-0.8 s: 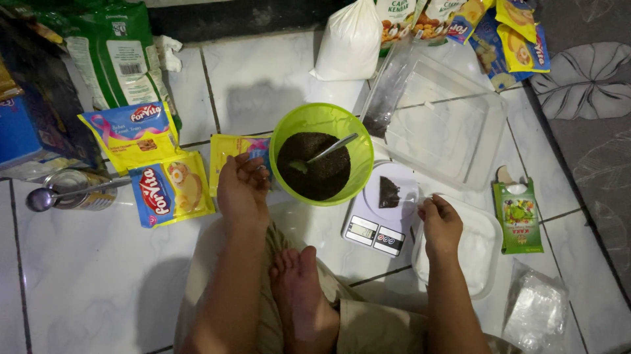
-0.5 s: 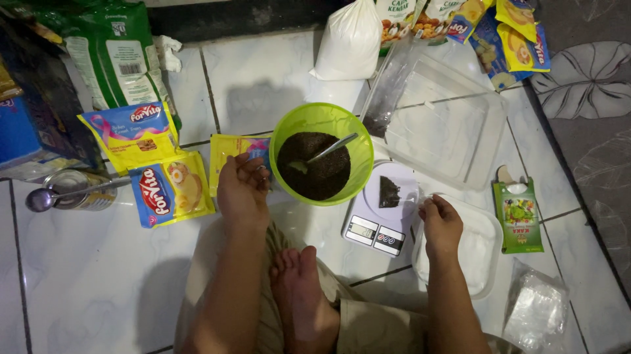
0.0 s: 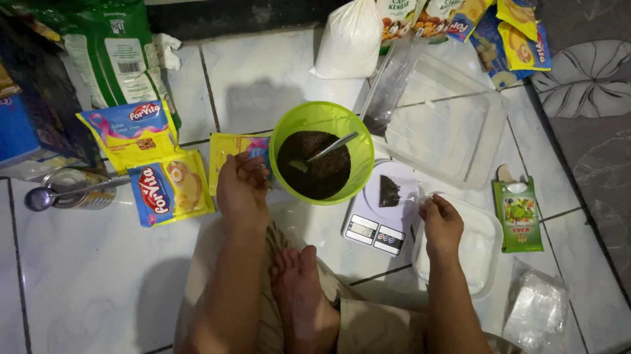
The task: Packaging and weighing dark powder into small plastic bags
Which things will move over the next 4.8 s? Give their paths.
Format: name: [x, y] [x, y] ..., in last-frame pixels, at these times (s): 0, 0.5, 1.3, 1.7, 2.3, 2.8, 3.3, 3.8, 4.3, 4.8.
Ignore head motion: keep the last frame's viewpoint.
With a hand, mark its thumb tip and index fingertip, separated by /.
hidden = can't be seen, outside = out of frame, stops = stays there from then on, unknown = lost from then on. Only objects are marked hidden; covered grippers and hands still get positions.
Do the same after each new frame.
small clear plastic bag of dark powder: [393, 193] [393, 193] [427, 141] [388, 118] [387, 120] [384, 115] [384, 121] [382, 122] [381, 119] [378, 117]
left hand: [230, 157]/[246, 156] [231, 158]/[245, 157] [232, 155]/[248, 155] [238, 153]/[250, 153] [240, 152]/[252, 154] [238, 153]/[253, 154] [241, 152]/[253, 153] stops
right hand: [429, 203]/[434, 197] [420, 198]/[422, 197] [445, 133]/[447, 117] [399, 117]/[394, 107] [389, 132]/[407, 112] [368, 126]/[377, 121] [378, 127]/[404, 110] [383, 137]/[383, 128] [374, 132]/[382, 127] [366, 119]/[372, 118]

